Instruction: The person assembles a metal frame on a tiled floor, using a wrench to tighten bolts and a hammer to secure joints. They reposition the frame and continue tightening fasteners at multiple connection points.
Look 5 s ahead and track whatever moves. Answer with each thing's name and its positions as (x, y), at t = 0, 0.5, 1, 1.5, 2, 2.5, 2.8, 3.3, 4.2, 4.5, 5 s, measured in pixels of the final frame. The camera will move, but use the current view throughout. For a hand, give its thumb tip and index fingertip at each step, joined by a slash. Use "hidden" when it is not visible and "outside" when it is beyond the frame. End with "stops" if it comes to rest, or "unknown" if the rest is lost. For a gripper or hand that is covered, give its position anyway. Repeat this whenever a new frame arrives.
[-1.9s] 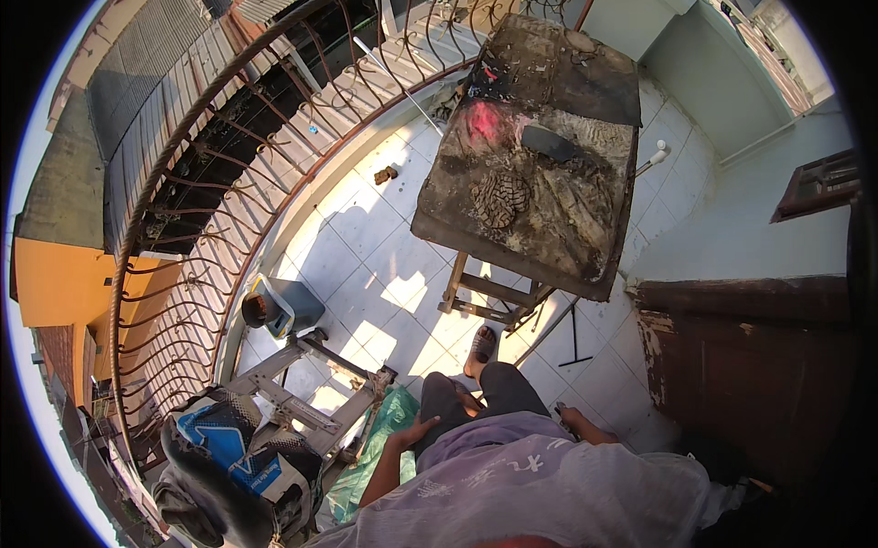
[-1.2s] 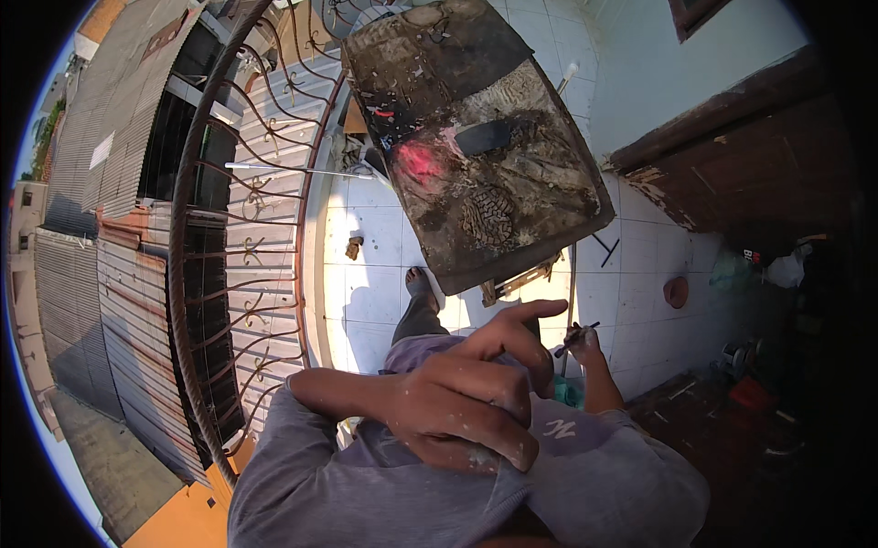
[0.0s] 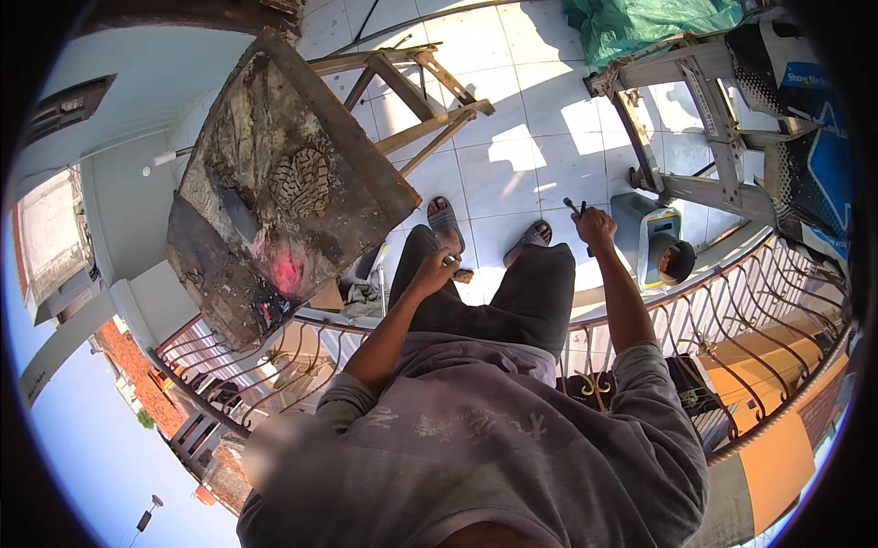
dark metal three-way socket wrench: (582, 219) (484, 146) (485, 136) (486, 132) (479, 130) (471, 136) (479, 135) (483, 132) (480, 137) (482, 133) (480, 128)
left hand: (458, 262)/(457, 258) (416, 129)/(388, 113) (403, 141)/(424, 124) (409, 125)/(420, 116) (406, 122)/(418, 113) (407, 124)/(418, 109) (388, 143)/(385, 124) (402, 129)/(383, 104) (386, 150)/(408, 126) (384, 141)/(407, 120) (384, 140)/(404, 118)
right hand: (571, 218)/(583, 221) (485, 138)/(481, 150) (481, 130)/(480, 142) (477, 122)/(483, 136) (470, 127)/(478, 132) (473, 127)/(470, 138) (487, 124)/(473, 137) (477, 130)/(482, 130) (476, 127)/(472, 137) (479, 120)/(474, 132) (477, 117)/(477, 127)

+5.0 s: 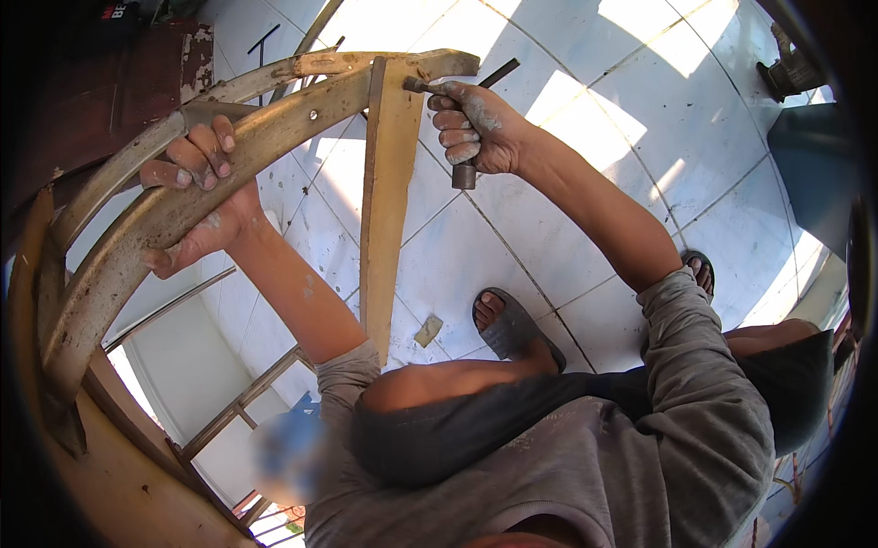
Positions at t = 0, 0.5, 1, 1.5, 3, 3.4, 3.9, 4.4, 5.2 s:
dark metal three-way socket wrench: (462, 105) (465, 101) (466, 88) (469, 86) (453, 75) (452, 67) (429, 71) (425, 74) (438, 77)
left hand: (146, 281)/(178, 192) (146, 267)/(178, 181) (149, 261)/(173, 168) (407, 74)/(438, 65) (229, 136)/(236, 126) (232, 125)/(232, 119) (122, 201)/(134, 139) (372, 98)/(408, 91) (387, 66)/(413, 60)
right hand: (442, 87)/(451, 105) (442, 79)/(453, 97) (458, 89)/(462, 81) (480, 83)/(461, 76) (424, 62)/(451, 83) (424, 39)/(420, 67) (404, 68)/(425, 84) (408, 52)/(411, 83) (445, 94)/(416, 63)

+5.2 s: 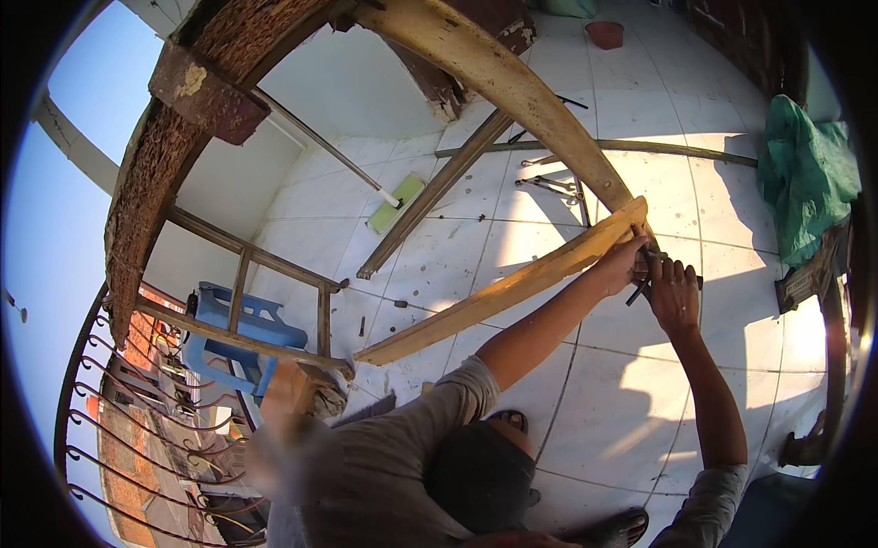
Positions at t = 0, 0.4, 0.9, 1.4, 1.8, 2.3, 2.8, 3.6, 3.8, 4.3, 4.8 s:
dark metal three-way socket wrench: (656, 273) (661, 274) (662, 274) (656, 269) (656, 262) (653, 274) (650, 268) (650, 261) (637, 258) (644, 268) (639, 270)
left hand: (645, 235)/(655, 247) (568, 150)/(561, 104) (570, 178)/(546, 165) (647, 224)/(658, 230) (644, 219)/(654, 232) (563, 170)/(541, 146) (579, 123)/(557, 111) (717, 270)/(690, 275) (680, 299)/(667, 291) (611, 268)/(612, 265) (613, 254)/(628, 270)
right hand: (645, 285)/(657, 252) (650, 255)/(662, 279) (677, 251)/(664, 277) (660, 249)/(642, 254) (673, 295)/(669, 261) (641, 272)/(664, 256) (636, 260)/(655, 268) (640, 268)/(633, 261) (653, 256)/(637, 260) (647, 254)/(634, 271) (647, 256)/(656, 257)

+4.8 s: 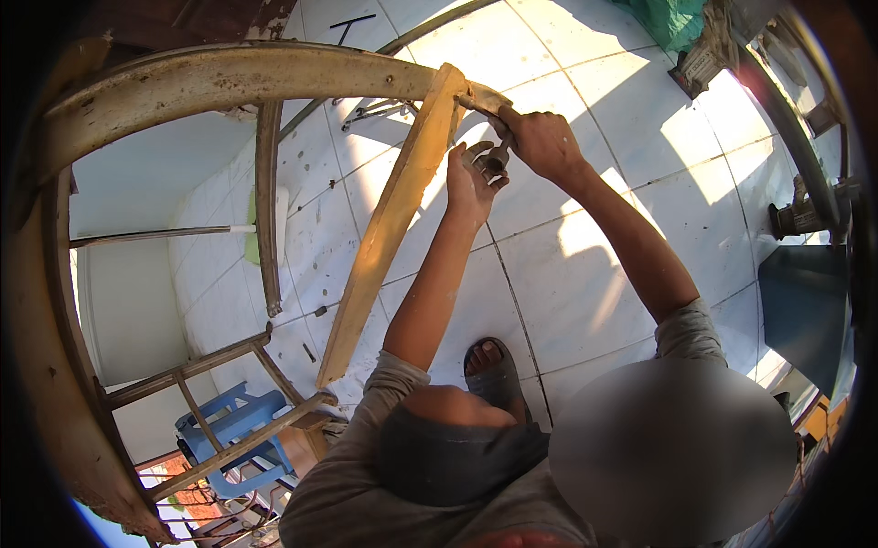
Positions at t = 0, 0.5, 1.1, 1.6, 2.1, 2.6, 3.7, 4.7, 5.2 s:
dark metal three-way socket wrench: (501, 142) (515, 136) (500, 132) (500, 124) (490, 127) (478, 137) (534, 143) (499, 198) (535, 178)
left hand: (463, 145)/(490, 149) (499, 181)/(478, 151) (536, 178)/(520, 181) (556, 133)/(525, 164) (581, 135)/(546, 131) (574, 142)/(549, 134) (404, 104)/(390, 68) (419, 100)/(403, 93) (443, 128)/(424, 119)
right hand: (500, 125)/(511, 120) (500, 123)/(519, 119) (493, 128)/(512, 123) (492, 136)/(500, 131) (486, 142)/(483, 136) (476, 133)/(472, 138) (518, 122)/(523, 149) (496, 176)/(481, 204) (520, 162)/(527, 197)

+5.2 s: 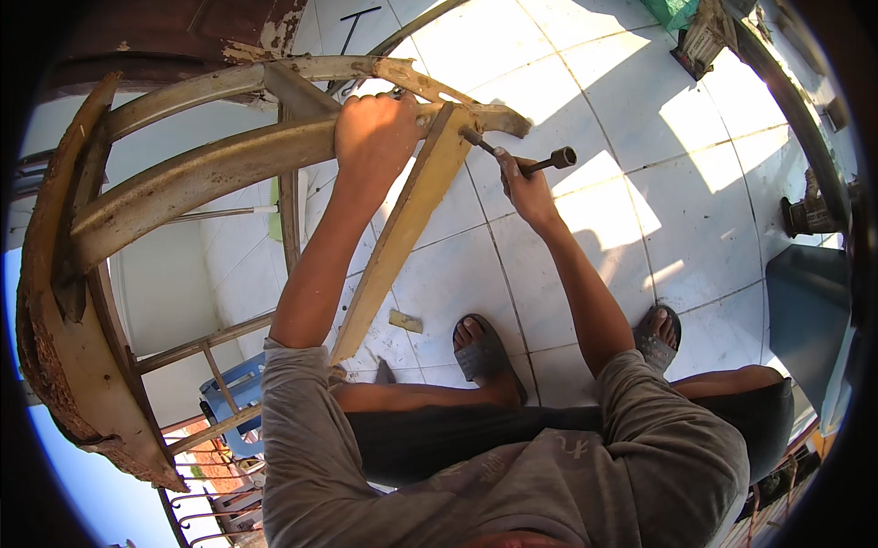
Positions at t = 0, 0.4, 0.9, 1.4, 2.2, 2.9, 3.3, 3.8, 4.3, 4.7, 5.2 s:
dark metal three-way socket wrench: (514, 164) (515, 170) (507, 173) (500, 168) (483, 141) (503, 155) (507, 134) (487, 155) (485, 148) (485, 145) (507, 146)
left hand: (414, 125)/(397, 118) (413, 127)/(397, 119) (410, 127)/(398, 118) (451, 112)/(426, 100) (542, 117)/(532, 163) (475, 175)/(511, 202) (533, 94)/(563, 134) (451, 160)/(464, 167) (576, 126)/(548, 142) (572, 133)/(542, 143) (541, 81)/(526, 73)
right hand: (498, 149)/(508, 182) (504, 150)/(508, 179) (494, 151)/(503, 174) (488, 149)/(498, 174) (482, 153)/(495, 157) (499, 166)/(504, 170) (511, 182)/(509, 135) (495, 157)/(498, 151) (463, 165)/(474, 154) (472, 157)/(470, 159) (491, 138)/(487, 155)

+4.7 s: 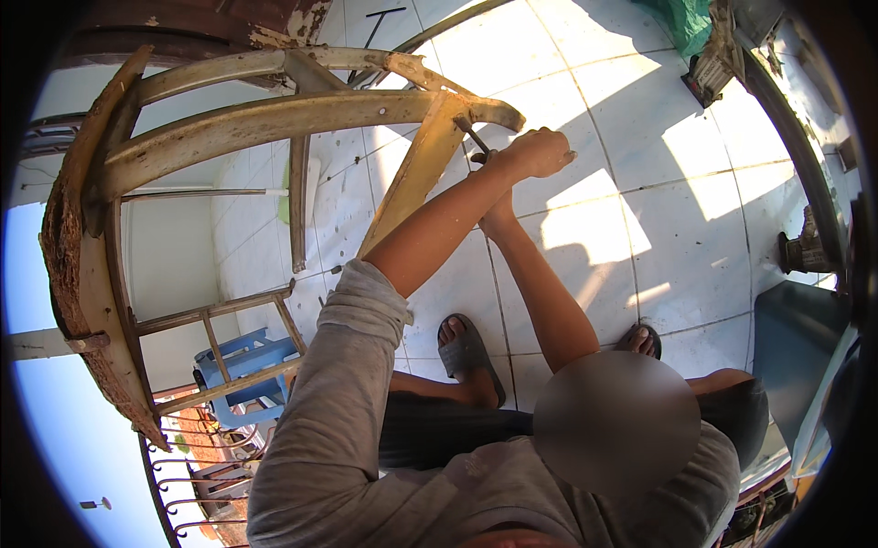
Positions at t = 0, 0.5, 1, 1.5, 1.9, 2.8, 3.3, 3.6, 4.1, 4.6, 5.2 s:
dark metal three-way socket wrench: (490, 153) (509, 156) (494, 152) (481, 141) (492, 117) (486, 133) (489, 135) (478, 136) (464, 129) (515, 167) (519, 172)
straight yellow metal brace bar: (394, 212) (394, 212) (394, 212) (394, 212) (394, 212) (394, 212) (394, 212) (394, 212) (394, 212) (415, 231) (414, 231)
left hand: (574, 150)/(546, 158) (542, 98)/(531, 90) (402, 92)/(388, 100) (589, 115)/(552, 130) (477, 77)/(479, 117) (493, 131)/(482, 164) (474, 136)/(481, 157) (440, 139)/(465, 167) (339, 154)/(367, 148) (442, 144)/(429, 164) (408, 117)/(419, 103)
right hand: (475, 163)/(474, 165) (496, 147)/(490, 163) (491, 139)/(486, 161) (477, 140)/(475, 147) (478, 140)/(481, 138) (490, 140)/(498, 145) (488, 150)/(495, 136) (485, 146)/(492, 142) (459, 119)/(473, 124) (498, 155)/(505, 156) (506, 162)/(512, 155)

